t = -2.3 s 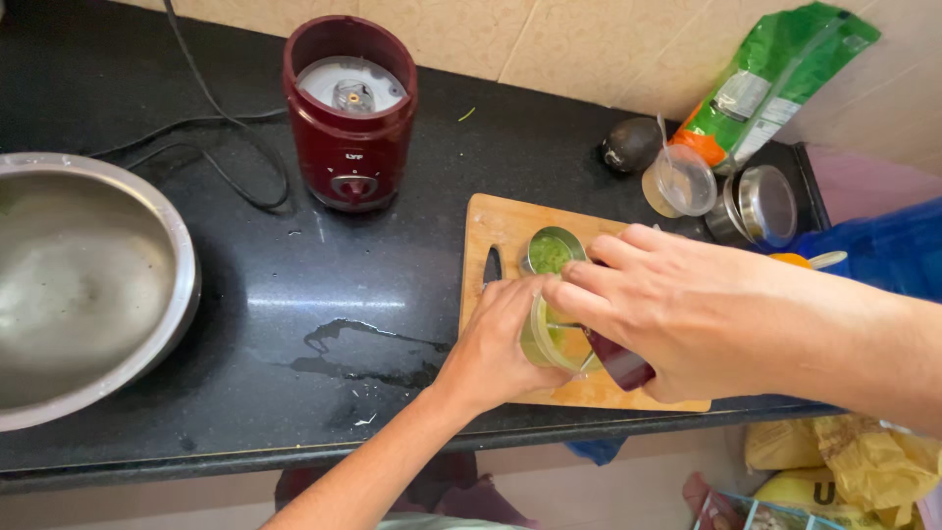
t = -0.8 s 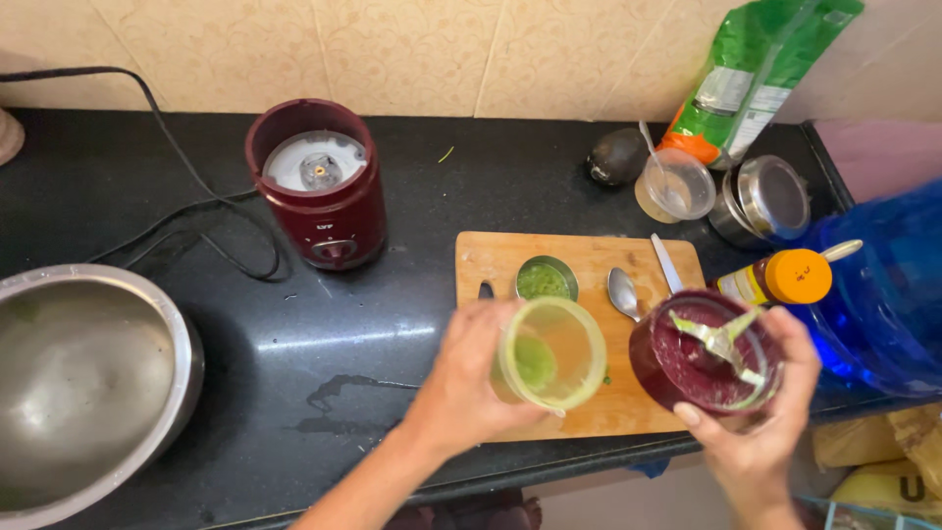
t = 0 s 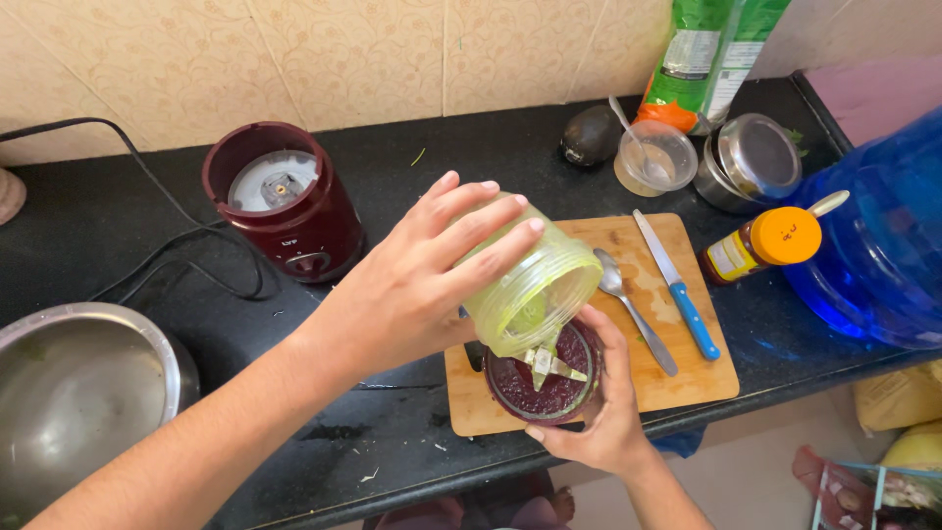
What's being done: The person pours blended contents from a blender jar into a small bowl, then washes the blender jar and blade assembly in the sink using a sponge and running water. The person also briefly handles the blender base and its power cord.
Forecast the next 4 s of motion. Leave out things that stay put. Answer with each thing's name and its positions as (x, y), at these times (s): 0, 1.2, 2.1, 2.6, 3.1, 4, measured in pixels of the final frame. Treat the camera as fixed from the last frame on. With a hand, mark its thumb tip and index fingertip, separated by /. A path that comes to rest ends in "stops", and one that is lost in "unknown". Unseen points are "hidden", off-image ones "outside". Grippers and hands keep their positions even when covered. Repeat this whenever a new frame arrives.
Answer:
clear plastic blender jar: (527, 283) (536, 292) (406, 258) (509, 326) (513, 293) (498, 236)
maroon blender blade assembly: (542, 368) (535, 374) (556, 367) (597, 297) (577, 256) (577, 199)
left hand: (477, 313)/(538, 228) (475, 321)/(557, 248) (440, 317)/(398, 215) (556, 381)/(534, 279) (593, 369)/(569, 257) (548, 291)/(505, 217)
right hand: (531, 428)/(584, 308) (528, 425)/(579, 313) (547, 432)/(602, 309) (654, 361)/(608, 227) (722, 320)/(571, 239) (624, 279)/(601, 152)

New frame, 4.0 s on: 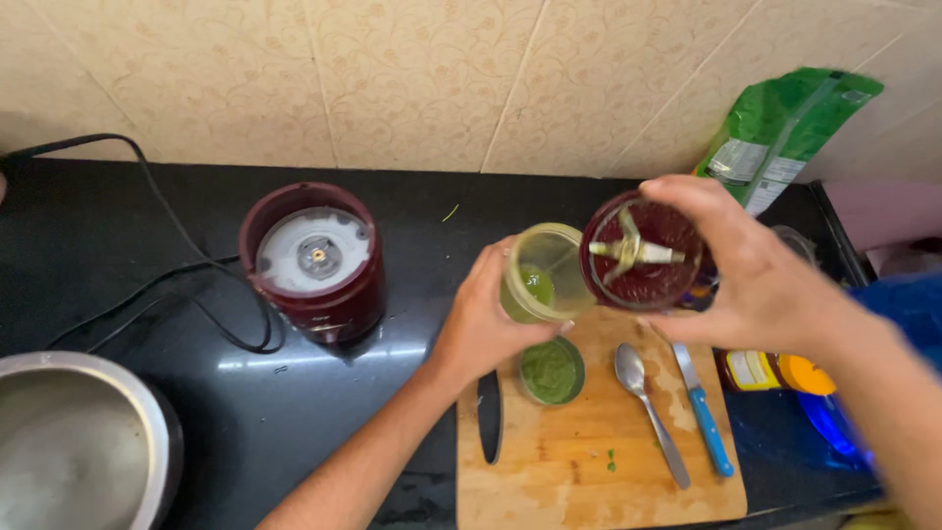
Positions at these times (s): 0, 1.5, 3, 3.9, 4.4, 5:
clear plastic blender jar: (545, 275) (489, 193) (489, 193) (449, 212) (470, 259) (497, 289)
maroon blender blade assembly: (645, 253) (599, 257) (574, 306) stops
steel spoon: (651, 412) (651, 412) (719, 394) (531, 395) (559, 375) (555, 349)
left hand: (566, 323)/(531, 238) (470, 266)/(424, 206) (502, 382)/(478, 288) (461, 249)/(415, 187) (450, 294)/(430, 217) (455, 288)/(500, 270)
right hand: (653, 325)/(652, 192) (591, 313)/(656, 241) (781, 426)/(751, 416) (543, 423)/(540, 408) (584, 395)/(578, 381) (564, 352)/(560, 341)

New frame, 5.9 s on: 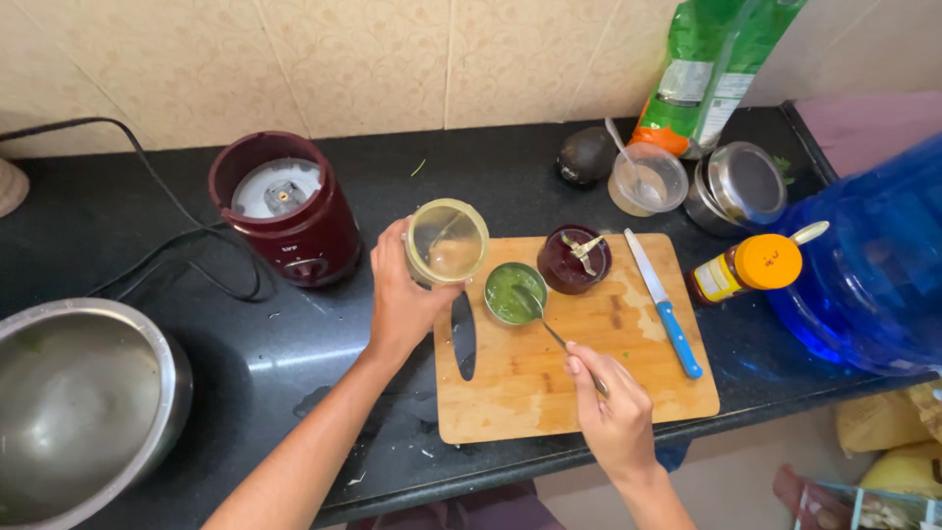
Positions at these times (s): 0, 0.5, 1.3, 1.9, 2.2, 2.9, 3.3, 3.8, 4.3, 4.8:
clear plastic blender jar: (445, 244) (443, 281) (453, 294) (230, 440) outside outside outside outside outside outside
maroon blender blade assembly: (575, 259) (575, 259) (652, 237) (210, 450) outside outside outside outside outside outside
steel spoon: (559, 339) (599, 334) (599, 334) (599, 334) hidden hidden hidden hidden hidden hidden
left hand: (462, 285)/(411, 218) (472, 320)/(410, 257) (481, 336)/(422, 265) (304, 461)/(191, 413) outside outside outside outside outside outside
right hand: (576, 364)/(576, 349) (684, 342)/(666, 325) (649, 284)/(729, 190) (382, 459)/(312, 292) outside/(35, 479) outside outside unknown

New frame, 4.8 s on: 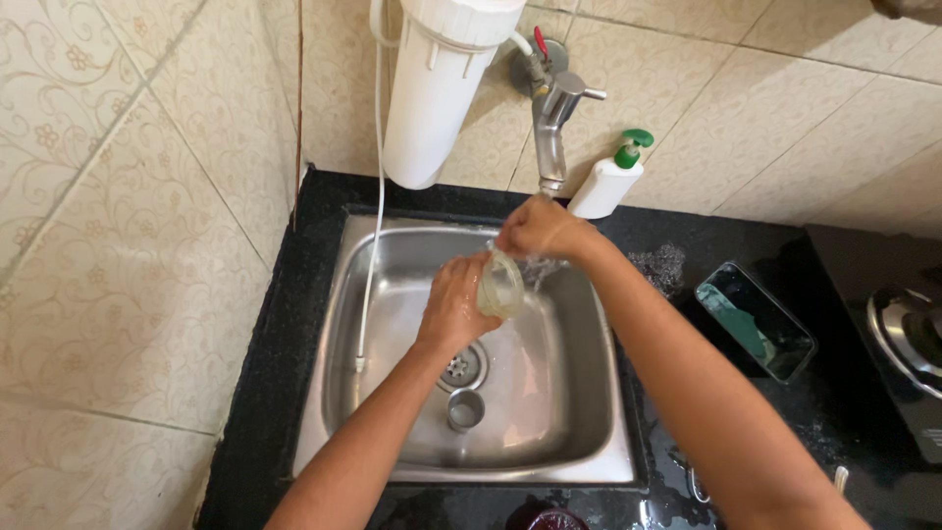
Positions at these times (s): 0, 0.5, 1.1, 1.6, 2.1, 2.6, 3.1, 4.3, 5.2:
clear plastic blender jar: (497, 286) (497, 285) (482, 296) (470, 296) (496, 293) (480, 314) (301, 292) (269, 335) (269, 335)
maroon blender blade assembly: (546, 520) (546, 520) (546, 520) (546, 520) (546, 520) (546, 520) (546, 520) (497, 275) hidden
chrome tap handle: (574, 90) (574, 90) (574, 90) (574, 90) (574, 90) (570, 77) (559, 76) (570, 77) hidden
left hand: (498, 320)/(485, 252) (510, 316)/(476, 256) (500, 312)/(461, 276) (439, 277)/(481, 286) (514, 323)/(486, 268) (466, 277)/(489, 307) (341, 319)/(246, 274) (609, 123)/(600, 73) (619, 118)/(602, 73)
right hand: (512, 234)/(505, 236) (516, 247)/(504, 251) (517, 236)/(508, 249) (518, 240)/(508, 245) (530, 233)/(516, 233) (585, 104)/(585, 96) (554, 489)/(519, 428) (459, 301)/(478, 262) (459, 364)/(456, 334)

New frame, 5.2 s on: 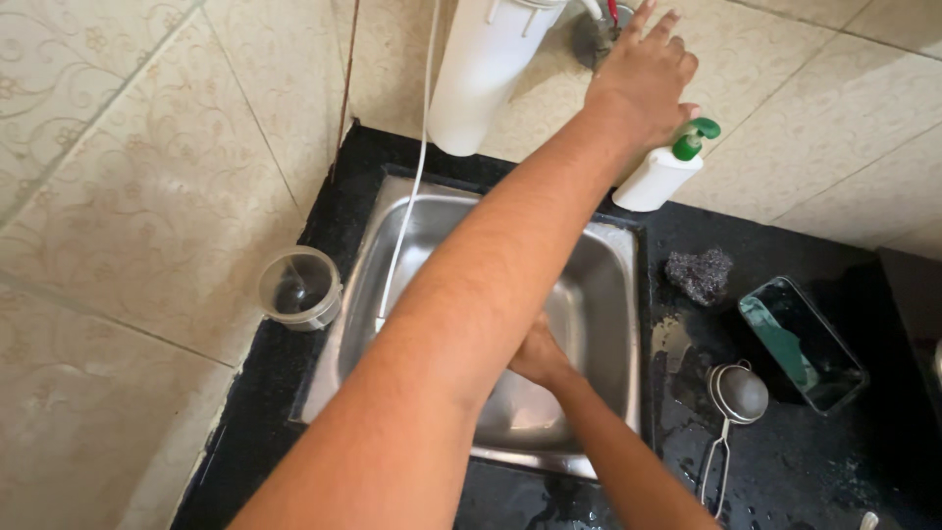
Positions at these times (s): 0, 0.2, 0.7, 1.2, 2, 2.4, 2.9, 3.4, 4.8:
maroon blender blade assembly: hidden hidden hidden (552, 342) (446, 423) (391, 491) (446, 489) stops
green scouring sponge: (782, 347) (782, 347) (782, 347) (782, 347) (782, 347) (790, 351) (755, 270) (571, 284) hidden
chrome tap handle: hidden hidden hidden (644, 72) (665, 59) stops
left hand: (694, 114)/(682, 62) (696, 114)/(685, 59) (700, 117)/(688, 61) (665, 110)/(645, 96) (461, 470)/(417, 385) (358, 484)/(348, 454) (571, 217)/(583, 172) (722, 123)/(713, 68) (712, 140)/(697, 86)
right hand: (482, 349)/(483, 319) (482, 337)/(491, 296) (491, 318)/(499, 298) (560, 304)/(530, 324) (775, 284)/(778, 289) (758, 331)/(780, 347) (783, 253)/(764, 243) (539, 229)/(522, 235) (540, 218)/(524, 245)

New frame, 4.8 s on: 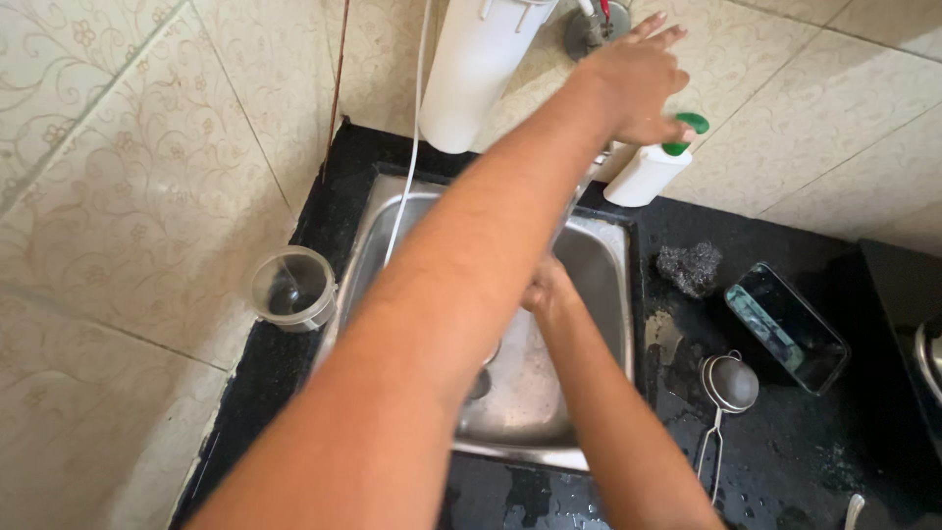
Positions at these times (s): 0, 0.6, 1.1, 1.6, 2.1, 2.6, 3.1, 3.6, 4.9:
maroon blender blade assembly: (430, 488) (430, 488) (430, 488) (430, 488) (430, 488) (430, 488) (461, 425) (500, 380) (504, 398)
green scouring sponge: hidden (614, 301) (720, 175) (729, 181) (716, 207) (599, 303) (517, 385) (522, 424) (574, 368)
left hand: (685, 137)/(670, 84) (734, 96)/(735, 97) (712, 106)/(711, 109) (704, 112)/(705, 111) (726, 105)/(726, 108) (396, 451)/(378, 418) (479, 461)/(425, 376) (492, 418)/(460, 325) (505, 436)/(470, 349)
right hand: (521, 216)/(506, 244) (597, 289)/(584, 282) (694, 174)/(670, 160) (700, 171)/(683, 152) (703, 182)/(679, 178) (589, 300)/(583, 285) (540, 397)/(517, 376) (533, 426)/(518, 397) (565, 361)/(558, 341)

